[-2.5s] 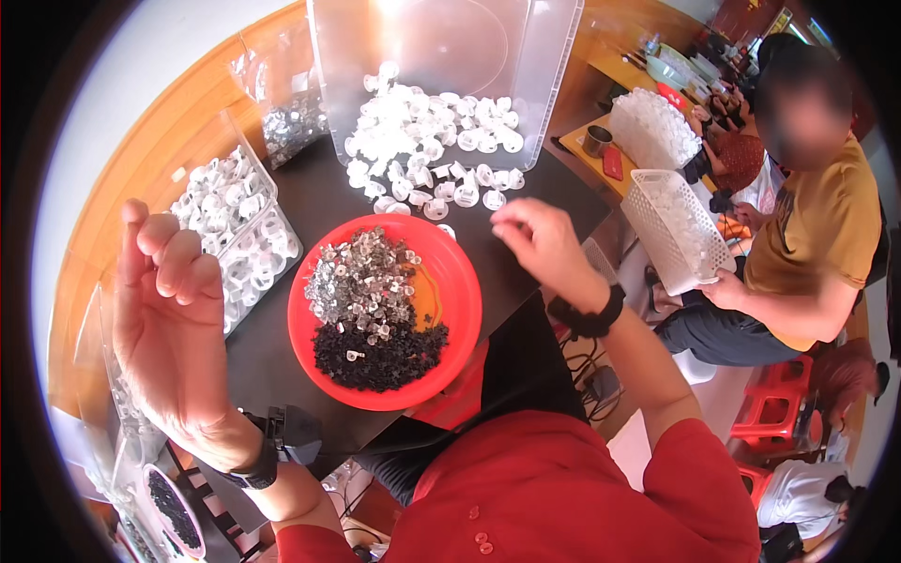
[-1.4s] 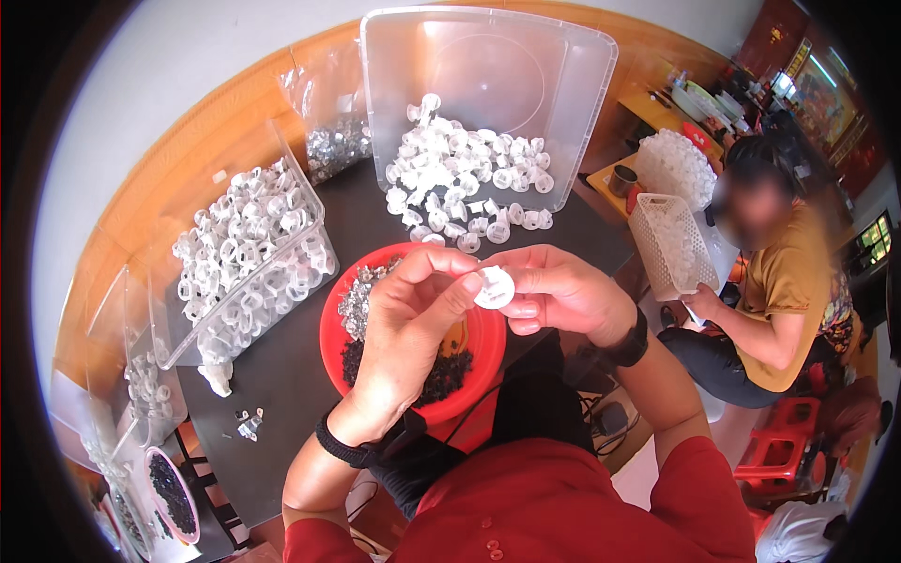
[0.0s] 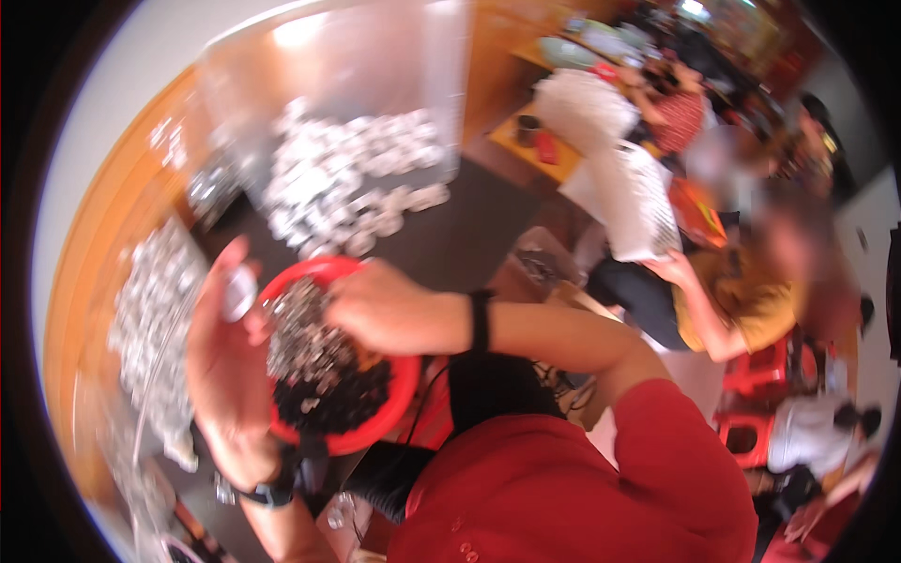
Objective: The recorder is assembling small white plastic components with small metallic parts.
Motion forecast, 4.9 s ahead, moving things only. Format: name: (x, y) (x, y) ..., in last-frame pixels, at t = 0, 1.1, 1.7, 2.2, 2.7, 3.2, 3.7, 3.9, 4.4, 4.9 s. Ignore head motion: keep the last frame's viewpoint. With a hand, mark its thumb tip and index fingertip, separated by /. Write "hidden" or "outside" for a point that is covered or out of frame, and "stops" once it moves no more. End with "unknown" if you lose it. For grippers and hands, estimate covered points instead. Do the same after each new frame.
white round plastic component: (238, 293) (251, 325) (260, 318) (275, 323) (268, 301) (288, 310) (301, 298) (317, 287) (325, 284) (290, 267)
small metal clip: hidden hidden (297, 284) (292, 294) (298, 286) (304, 279) (308, 267) (300, 278) hidden hidden
left hand: (205, 282)/(234, 249) (251, 279)/(263, 286) (284, 289)/(286, 281) (281, 295)/(286, 281) (286, 283)/(289, 272) (297, 288)/(298, 276) (256, 275)/(306, 263) (267, 273)/(307, 247) (273, 278)/(293, 256) (235, 287)/(251, 246)
right hand: (350, 325)/(351, 321) (319, 314)/(328, 312) (311, 281)/(319, 272) (312, 289)/(315, 283) (350, 288)/(343, 279) (321, 284)/(329, 264) (327, 270)/(337, 258) (322, 279)/(328, 271) (341, 289)/(316, 278) (279, 265)/(278, 255)

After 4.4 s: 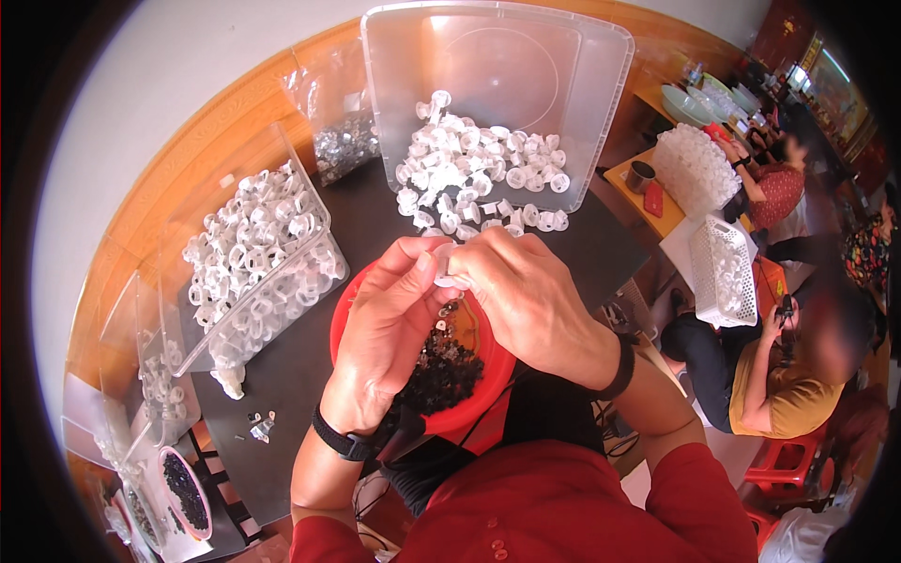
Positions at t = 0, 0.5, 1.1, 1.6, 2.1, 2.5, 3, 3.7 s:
white round plastic component: (448, 273) (417, 247) (384, 236) (375, 239) (352, 243) (343, 241) (324, 242) (342, 226)
left hand: (419, 254)/(441, 240) (386, 251)/(408, 219) (373, 251)/(382, 209) (361, 251)/(366, 219) (341, 247)/(348, 213) (330, 249)/(336, 215) (313, 250)/(320, 213) (324, 235)/(342, 202)
right hand: (477, 284)/(462, 267) (438, 246)/(439, 236) (404, 236)/(401, 227) (456, 549)/(459, 530) outside outside outside (493, 295)/(490, 293)

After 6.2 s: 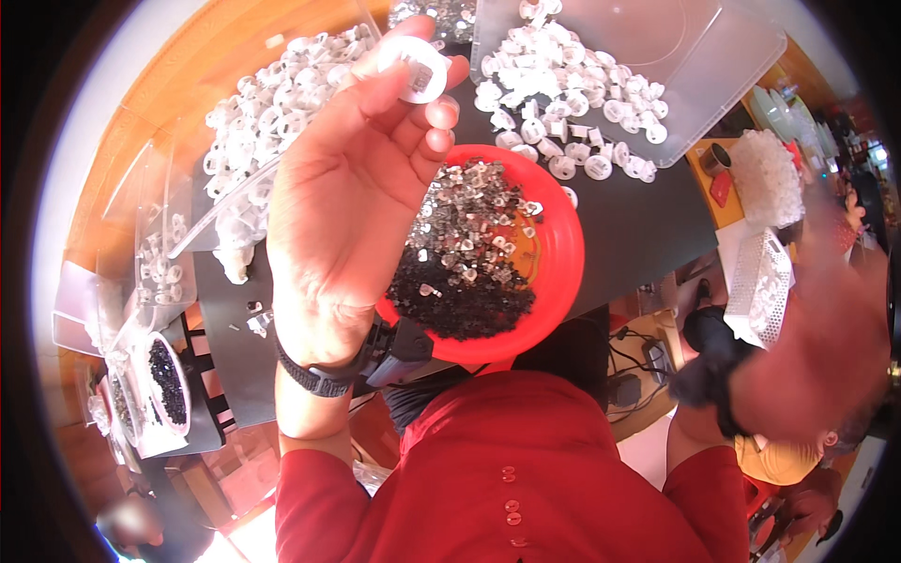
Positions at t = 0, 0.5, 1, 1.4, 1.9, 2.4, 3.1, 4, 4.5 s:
white round plastic component: (414, 69) (417, 187) (368, 226) (453, 247) (498, 270) (504, 265) (488, 263) (491, 270) (504, 278)
small metal clip: hidden hidden hidden hidden hidden (523, 241) (500, 243) (496, 277) hidden
left hand: (369, 94)/(411, 43) (388, 191)/(413, 156) (350, 224)/(369, 190) (436, 247)/(458, 207) (491, 323)/(485, 223) (476, 245)/(488, 233) (463, 250)/(488, 232) (473, 277)/(482, 238) (499, 280)/(501, 244)

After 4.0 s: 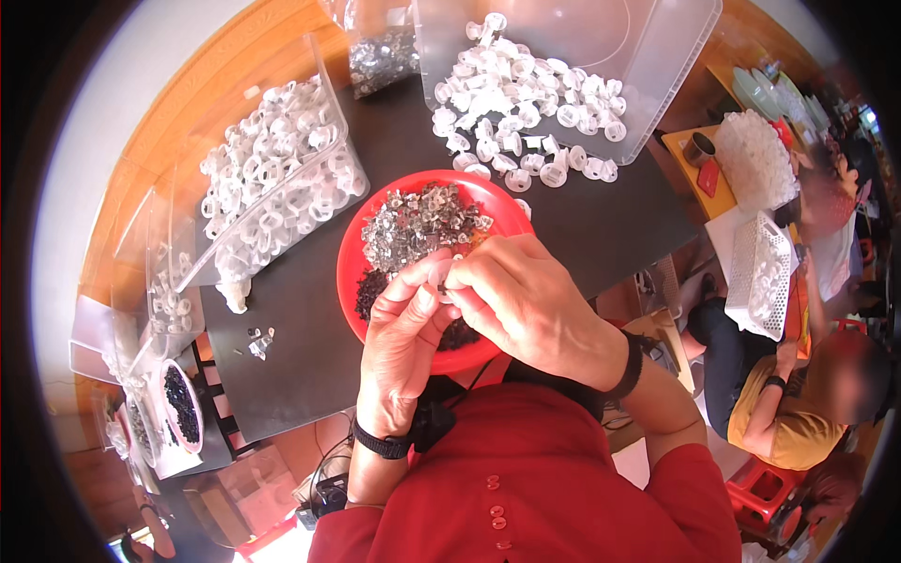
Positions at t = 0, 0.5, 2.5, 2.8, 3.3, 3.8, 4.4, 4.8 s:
white round plastic component: (442, 281) (456, 288) (464, 264) (450, 268) (443, 273) (432, 280) (435, 284) (445, 295)
left hand: (426, 289)/(438, 253) (451, 290)/(454, 257) (461, 286)/(446, 245) (441, 280)/(445, 251) (431, 282)/(424, 259) (431, 292)/(409, 246) (434, 298)/(424, 259) (448, 295)/(449, 273)
right hand: (463, 295)/(458, 283) (471, 287)/(472, 272) (488, 259)/(484, 273) (468, 281)/(468, 299) (482, 245)/(481, 244) (508, 237)/(506, 231) (500, 263)/(501, 260) (482, 271)/(476, 263)

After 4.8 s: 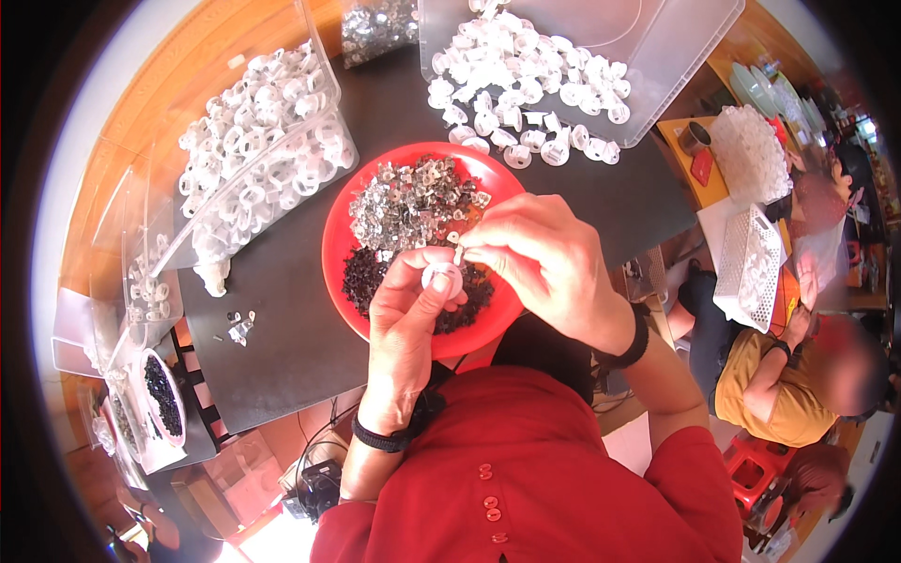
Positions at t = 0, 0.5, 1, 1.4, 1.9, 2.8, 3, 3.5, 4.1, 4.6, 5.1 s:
white round plastic component: (441, 279) (442, 291) (447, 301) (456, 305) (471, 266) (472, 264) (463, 262) (435, 257) (413, 264) (449, 275) (434, 275)
small metal clip: (459, 253) (453, 265) (457, 283) (465, 290) (482, 262) hidden hidden hidden hidden hidden hidden
left hand: (445, 279)/(446, 255) (435, 271)/(446, 263) (441, 288)/(452, 286) (452, 289)/(464, 290) (474, 288)/(460, 231) (468, 273)/(466, 239) (455, 268)/(463, 240) (420, 263)/(430, 230) (403, 262)/(409, 241) (467, 278)/(468, 261) (450, 272)/(450, 260)
right hand: (483, 254)/(478, 245) (484, 266)/(477, 255) (484, 271)/(487, 264) (489, 287)/(493, 278) (504, 262)/(509, 251) (495, 260)/(494, 243) (489, 263)/(490, 253) (495, 247)/(496, 235) (487, 271)/(491, 262) (488, 272)/(486, 262) (478, 258)/(480, 253)

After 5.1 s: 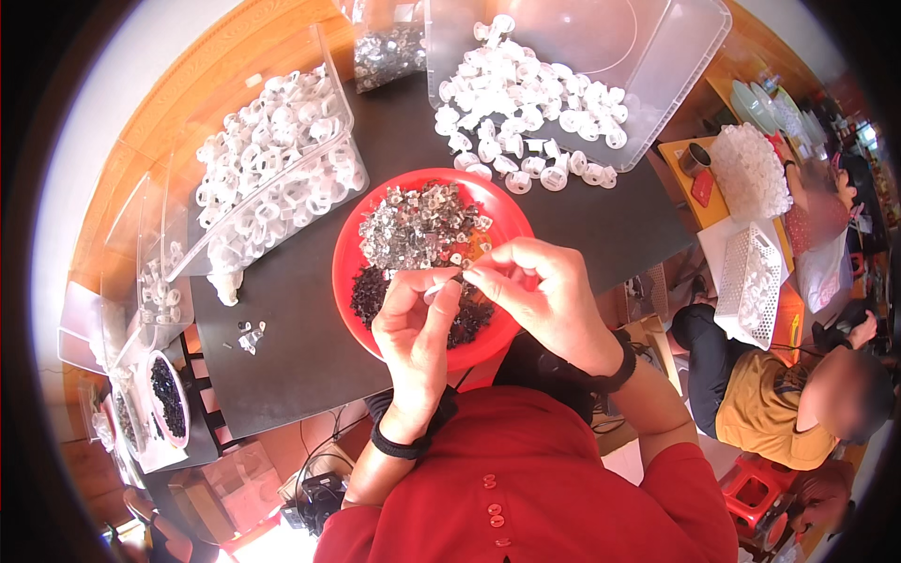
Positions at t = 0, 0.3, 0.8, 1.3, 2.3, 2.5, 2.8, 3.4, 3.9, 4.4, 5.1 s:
white round plastic component: (438, 293) (448, 293) (462, 271) (458, 274) hidden hidden hidden hidden hidden hidden hidden
white round plastic component: (518, 182) (518, 182) (518, 182) (518, 182) (518, 182) (518, 182) (518, 182) (518, 182) (507, 254) (467, 292) (424, 300)
left hand: (452, 290)/(453, 279) (444, 285)/(453, 276) (445, 281)/(456, 246) (460, 293)/(455, 256) (190, 185)/(243, 151) (310, 212)/(340, 192) (383, 278)/(394, 266) (406, 294)/(415, 285) (468, 289)/(474, 260) (476, 308)/(461, 263) (422, 290)/(426, 279)
right hand: (479, 278)/(481, 274) (480, 284)/(483, 275) (491, 280)/(490, 264) (481, 286)/(486, 274) (530, 260)/(530, 252) (541, 251)/(540, 244) (558, 186)/(559, 178) (526, 184)/(530, 174) (524, 247)/(500, 270) (490, 274)/(465, 301) (503, 243)/(501, 236)

